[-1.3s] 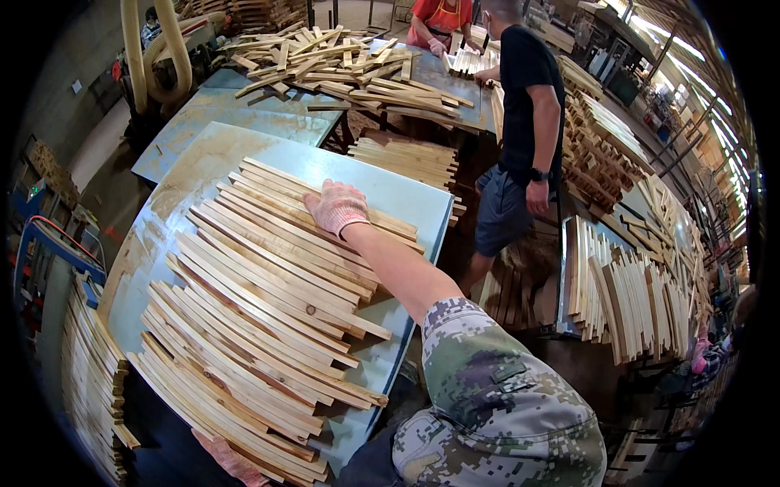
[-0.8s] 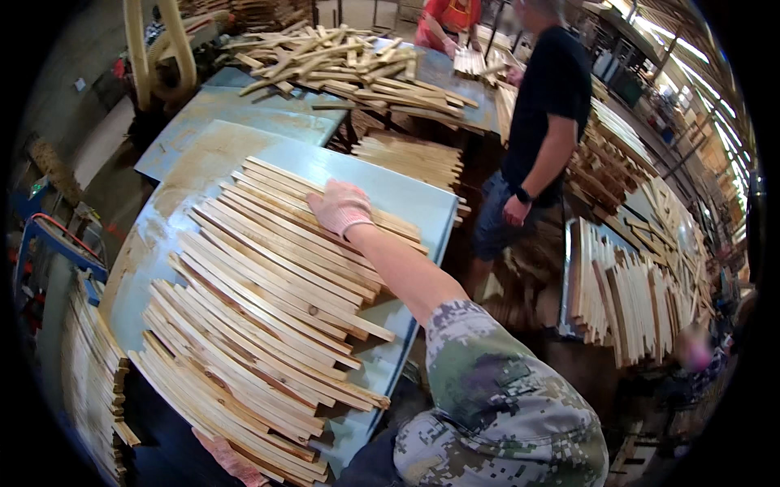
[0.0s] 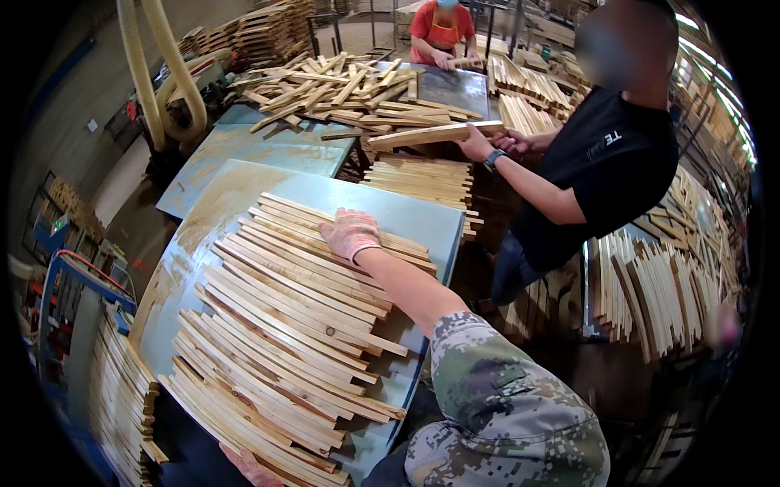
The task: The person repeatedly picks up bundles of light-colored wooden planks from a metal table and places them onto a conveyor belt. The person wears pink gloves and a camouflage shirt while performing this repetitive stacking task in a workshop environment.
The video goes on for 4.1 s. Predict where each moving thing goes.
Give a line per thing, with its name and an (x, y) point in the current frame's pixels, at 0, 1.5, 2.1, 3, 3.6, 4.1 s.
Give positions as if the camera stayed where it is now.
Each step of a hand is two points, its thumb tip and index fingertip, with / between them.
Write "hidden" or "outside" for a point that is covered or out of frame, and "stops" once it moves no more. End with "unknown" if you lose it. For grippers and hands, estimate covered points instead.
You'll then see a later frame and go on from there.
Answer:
left hand: (263, 466)/(232, 442) (238, 448)/(229, 441) stops

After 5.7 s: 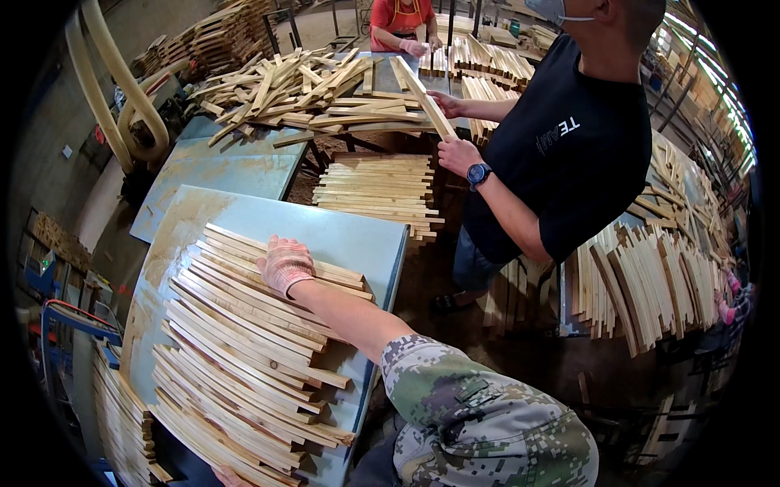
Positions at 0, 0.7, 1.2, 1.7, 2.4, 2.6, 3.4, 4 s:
wide bundle of light wooden planks: (244, 353) (247, 353) (249, 358) (252, 357) (242, 377) stops
left hand: (230, 467)/(215, 456) (221, 465)/(214, 463) (270, 479)/(220, 462) (229, 467)/(219, 468) (236, 466)/(224, 465) (240, 459)/(225, 464) (232, 453)/(214, 463) (238, 455)/(228, 474)
right hand: (261, 260)/(278, 247) (261, 260)/(278, 248) (263, 261)/(280, 246) (264, 260)/(282, 246) (271, 251)/(283, 245) (275, 243)/(290, 230) (285, 243)/(310, 237) (278, 272)/(297, 262)

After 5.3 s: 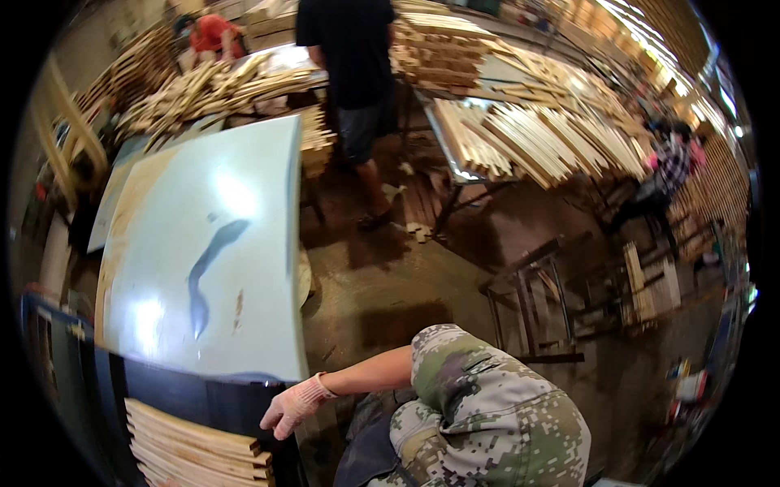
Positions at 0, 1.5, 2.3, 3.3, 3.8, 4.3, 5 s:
left hand: (176, 482)/(159, 478) (444, 181)/(437, 182) (460, 182)/(448, 185) (491, 179)/(481, 183) (493, 186)/(483, 192) (430, 168)/(427, 175) (362, 103)/(360, 111)
right hand: (283, 437)/(282, 433) (480, 212)/(475, 217) (492, 196)/(490, 199) (504, 186)/(504, 191) (502, 171)/(507, 168) (502, 170)/(512, 164) (481, 142)/(493, 141)

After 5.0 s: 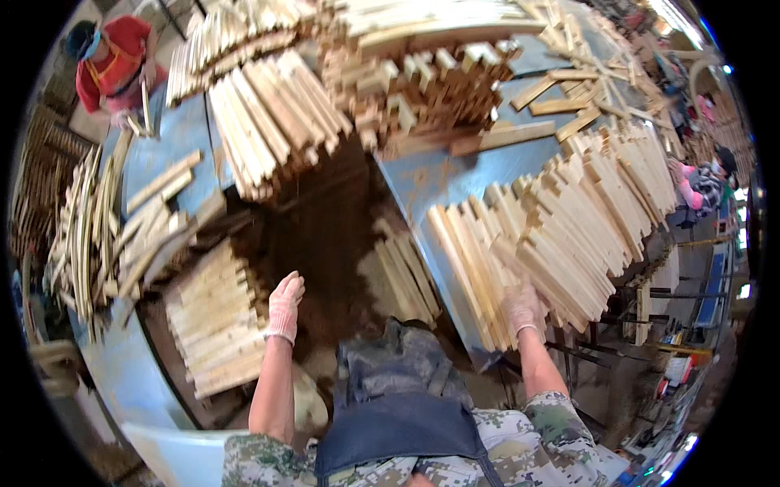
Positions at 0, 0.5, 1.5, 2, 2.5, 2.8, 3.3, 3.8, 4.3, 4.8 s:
smaller bundle of light wooden planks: (427, 18) (427, 18) (419, 23) (431, 41) (442, 35) (446, 27) (332, 67) (229, 482) outside outside
left hand: (294, 279)/(296, 272) (303, 49)/(298, 37) (341, 0)/outside (361, 6)/(351, 21) (361, 7)/(361, 4) (390, 1)/outside (256, 111)/(198, 79) outside outside outside
right hand: (508, 289)/(526, 274) (464, 168)/(489, 152) (454, 47)/(475, 44) (493, 50)/(503, 69) (491, 47)/(503, 65) (497, 71)/(494, 77) (479, 106)/(456, 68) (264, 438)/(207, 389) (300, 475)/(269, 464) outside/(259, 485)

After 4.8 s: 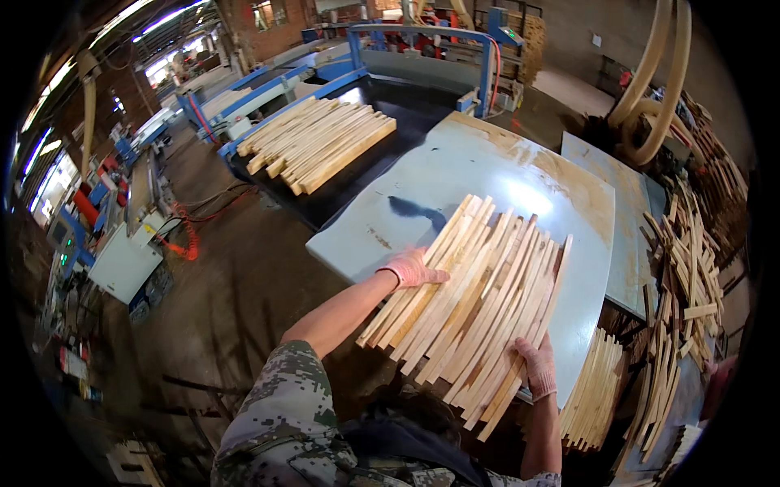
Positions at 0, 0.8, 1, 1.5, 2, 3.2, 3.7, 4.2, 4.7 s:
smaller bundle of light wooden planks: (473, 302) (404, 182) (403, 177) (406, 178) (404, 182) (416, 187) stops
single wooden plank: hidden hidden hidden hidden hidden (374, 156) (370, 150) (351, 137) (366, 162)
left hand: (444, 279)/(426, 249) (379, 194)/(368, 178) (372, 188)/(363, 175) (384, 184)/(376, 174) (385, 187)/(380, 174) (264, 148)/(272, 149) (240, 132)/(230, 119) stops
right hand: (520, 340)/(533, 319) (426, 198)/(445, 199) (416, 187)/(438, 191) (428, 193)/(451, 197) (412, 204)/(443, 209) (355, 199)/(386, 195) (369, 193)/(374, 193) (357, 193)/(370, 173) (357, 238)/(375, 227)

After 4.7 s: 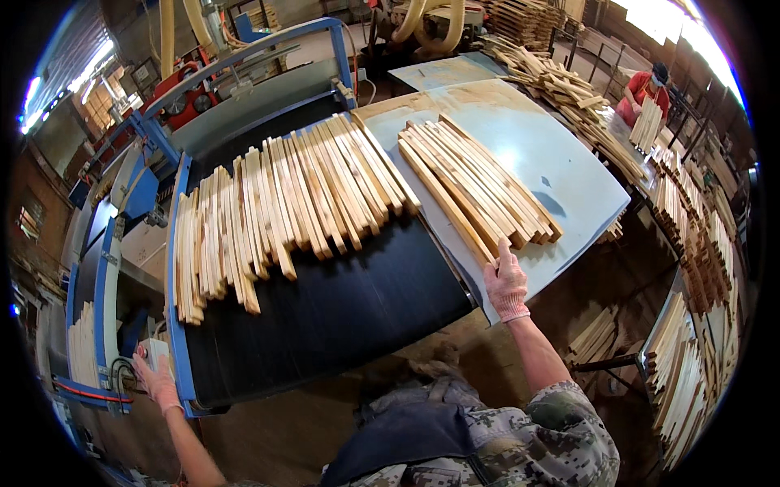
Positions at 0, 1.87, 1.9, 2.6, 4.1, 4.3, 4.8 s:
left hand: (159, 358)/(133, 354) (468, 369)/(470, 368) (473, 367)/(474, 367) (610, 347)/(601, 352) (668, 242)/(663, 247) (671, 239)/(666, 244) (681, 216)/(677, 221)
right hand: (494, 267)/(505, 239) (509, 418)/(508, 422) (512, 415)/(509, 421) (541, 426)/(536, 430) (636, 320)/(632, 324) (648, 298)/(643, 305) (699, 298)/(698, 306)

